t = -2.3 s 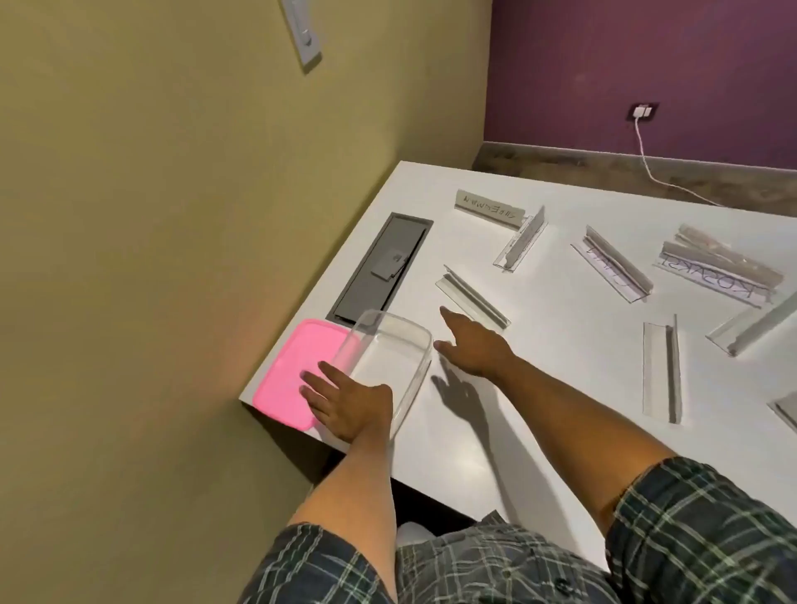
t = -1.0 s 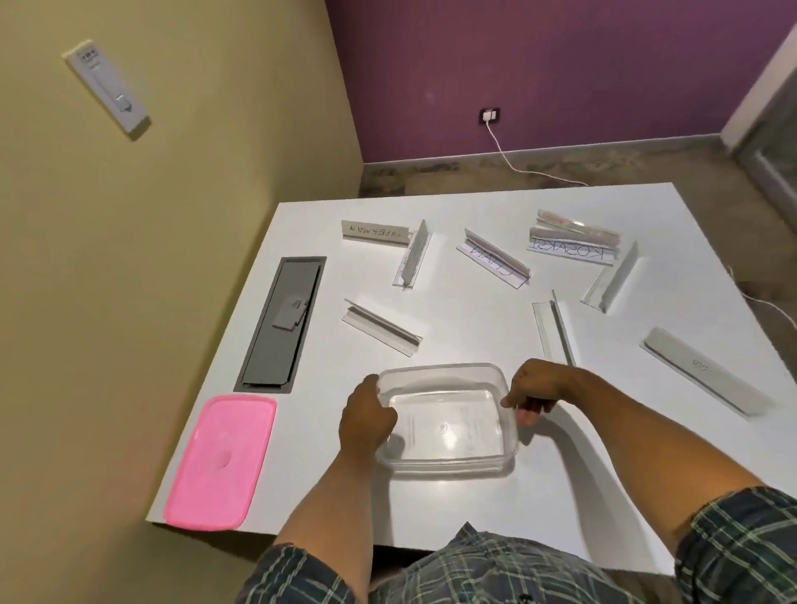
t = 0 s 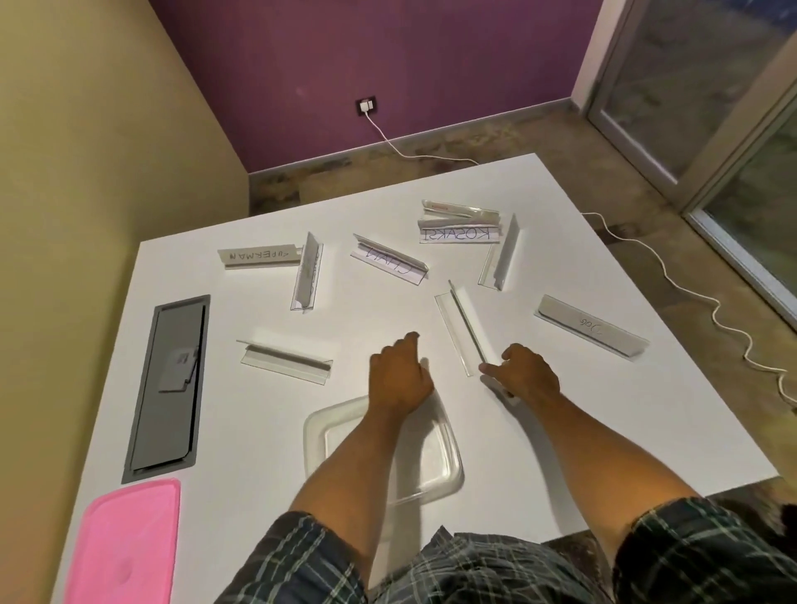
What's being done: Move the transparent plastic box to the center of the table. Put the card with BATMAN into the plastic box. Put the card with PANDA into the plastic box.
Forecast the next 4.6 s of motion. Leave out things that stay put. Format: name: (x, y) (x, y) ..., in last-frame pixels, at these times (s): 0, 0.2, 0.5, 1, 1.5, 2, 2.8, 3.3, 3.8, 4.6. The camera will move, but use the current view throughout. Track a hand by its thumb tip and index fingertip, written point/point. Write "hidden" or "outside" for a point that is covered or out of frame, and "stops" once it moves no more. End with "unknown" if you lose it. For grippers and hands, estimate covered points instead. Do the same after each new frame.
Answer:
BATMAN name card: (463, 329) (466, 329) (466, 320) (427, 324) (372, 340) (368, 403) (379, 429) stops
left hand: (424, 363)/(418, 339) (455, 364)/(448, 353) (474, 354)/(465, 355) (411, 323)/(409, 320) (353, 356)/(350, 354) (330, 416)/(311, 407) (326, 443)/(332, 433) (327, 437)/(338, 432) (301, 382)/(293, 396) (283, 349)/(284, 355)
right hand: (482, 367)/(503, 366) (485, 366)/(502, 375) (501, 367)/(500, 372) (500, 360)/(479, 332) (406, 380)/(399, 328) (410, 418)/(396, 393) (426, 425)/(420, 416) (422, 416)/(420, 416) (347, 362)/(375, 372) (318, 364)/(320, 366)

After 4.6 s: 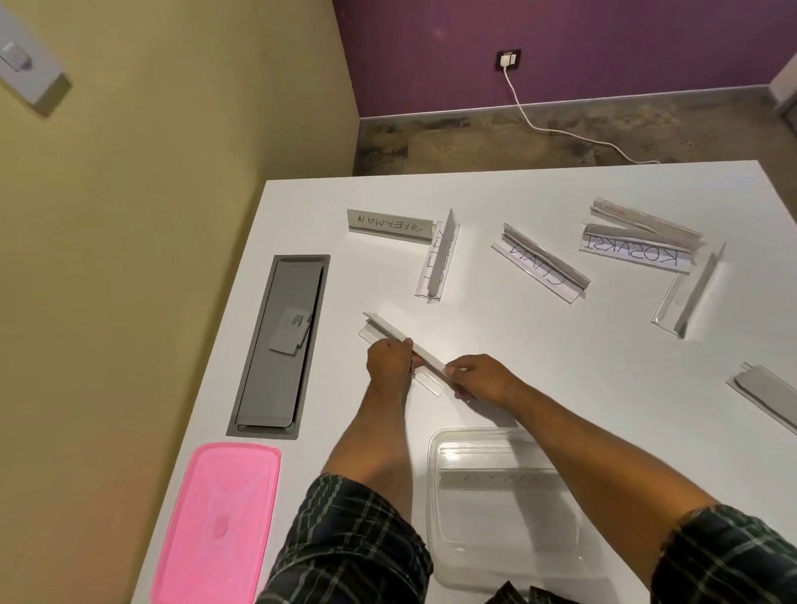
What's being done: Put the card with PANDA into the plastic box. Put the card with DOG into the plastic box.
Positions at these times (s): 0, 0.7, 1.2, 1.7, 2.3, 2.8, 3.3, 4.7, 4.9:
PANDA name card: (408, 354) (441, 355) (525, 435) (511, 468) (504, 467) (504, 465) (502, 465) (516, 464) (516, 464)
left hand: (410, 344)/(410, 351) (439, 368)/(443, 378) (482, 464)/(469, 441) (452, 480)/(454, 468) (444, 462)/(450, 459) (442, 463)/(450, 461) (455, 469)/(450, 456) (631, 384)/(624, 366) (698, 404)/(691, 377)
right hand: (448, 373)/(448, 375) (482, 405)/(483, 360) (592, 478)/(575, 424) (575, 513)/(561, 460) (576, 479)/(567, 460) (583, 463)/(568, 470) (570, 458)/(564, 465) (725, 396)/(726, 395) outside

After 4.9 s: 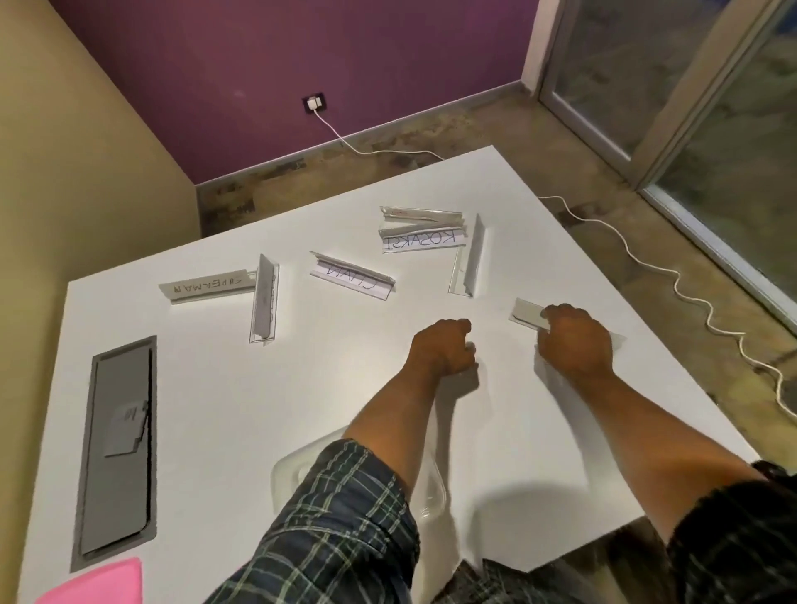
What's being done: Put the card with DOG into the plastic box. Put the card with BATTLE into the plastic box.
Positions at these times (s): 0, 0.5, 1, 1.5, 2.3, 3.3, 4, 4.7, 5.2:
DOG name card: (567, 325) (569, 326) (549, 335) (480, 317) (362, 423) (375, 511) (382, 514) stops
left hand: (468, 347)/(465, 328) (533, 331)/(500, 293) (514, 326)/(510, 314) (457, 339)/(430, 325) (334, 456)/(344, 431) (343, 538)/(349, 499) (378, 402)/(370, 409) (464, 289)/(453, 281) (472, 283)/(473, 287)
right hand: (551, 333)/(552, 322) (591, 353)/(630, 324) (600, 354)/(594, 350) (519, 347)/(515, 347) (396, 399)/(403, 357) (411, 488)/(416, 477) (401, 429)/(397, 427) (483, 300)/(490, 274) (483, 308)/(475, 278)

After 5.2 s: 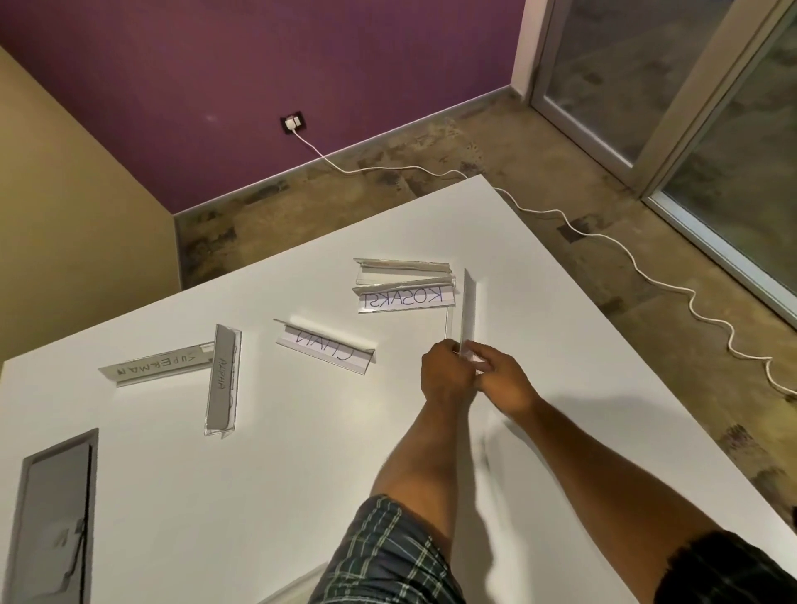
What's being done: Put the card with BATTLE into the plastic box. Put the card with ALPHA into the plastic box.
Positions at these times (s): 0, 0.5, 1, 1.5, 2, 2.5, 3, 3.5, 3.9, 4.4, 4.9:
BATTLE name card (purple lettering): (462, 316) (466, 378) (381, 434) (330, 554) outside outside outside outside outside stops
left hand: (462, 361)/(464, 365) (410, 423)/(426, 412) (363, 534)/(361, 518) (260, 588)/(234, 523) outside outside outside outside (229, 549)/(202, 571) (197, 436)/(191, 427) (193, 447)/(198, 445)
right hand: (477, 386)/(467, 347) (490, 393)/(516, 351) (387, 520)/(387, 461) outside/(356, 552) outside outside outside outside (259, 505)/(267, 500) (231, 399)/(221, 367) (242, 403)/(231, 366)

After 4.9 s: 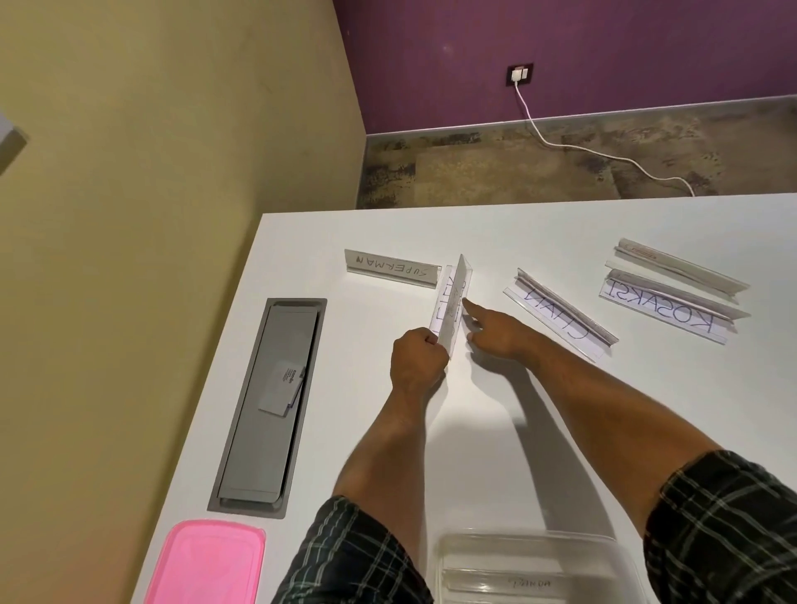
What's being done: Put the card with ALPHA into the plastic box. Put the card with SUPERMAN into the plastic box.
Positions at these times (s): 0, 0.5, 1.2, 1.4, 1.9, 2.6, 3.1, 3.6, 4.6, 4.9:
ALPHA name card: (452, 305) (486, 334) (541, 407) (540, 437) (577, 573) outside outside outside hidden hidden
left hand: (430, 357)/(436, 357) (438, 387)/(445, 380) (500, 497)/(509, 489) (479, 449)/(464, 416) (481, 564)/(477, 522) outside outside outside/(465, 603) (416, 357)/(402, 357) (387, 302)/(370, 287)
right hand: (474, 336)/(468, 297) (501, 340)/(511, 320) (548, 477)/(538, 426) (578, 510)/(560, 481) outside/(609, 592) outside outside outside (485, 360)/(488, 363) (467, 315)/(466, 300)

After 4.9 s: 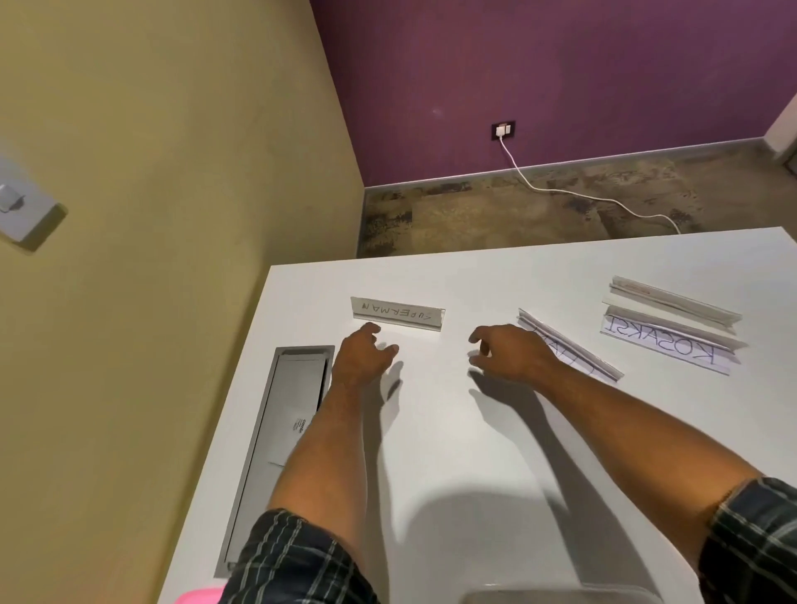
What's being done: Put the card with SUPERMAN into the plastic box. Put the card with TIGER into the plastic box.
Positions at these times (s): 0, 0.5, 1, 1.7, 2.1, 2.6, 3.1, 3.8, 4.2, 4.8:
SUPERMAN name card: (397, 314) (397, 312) (399, 316) (434, 349) (534, 485) outside outside outside outside outside
left hand: (395, 347)/(378, 332) (386, 319)/(354, 299) (415, 342)/(383, 311) (464, 411)/(460, 389) (489, 571)/(500, 518) outside/(522, 600) outside/(508, 595) outside outside (555, 456)/(549, 464)
right hand: (474, 356)/(472, 341) (442, 326)/(440, 292) (434, 329)/(436, 332) (478, 414)/(473, 419) (584, 496)/(587, 403) outside/(617, 580) outside outside outside (653, 443)/(644, 438)

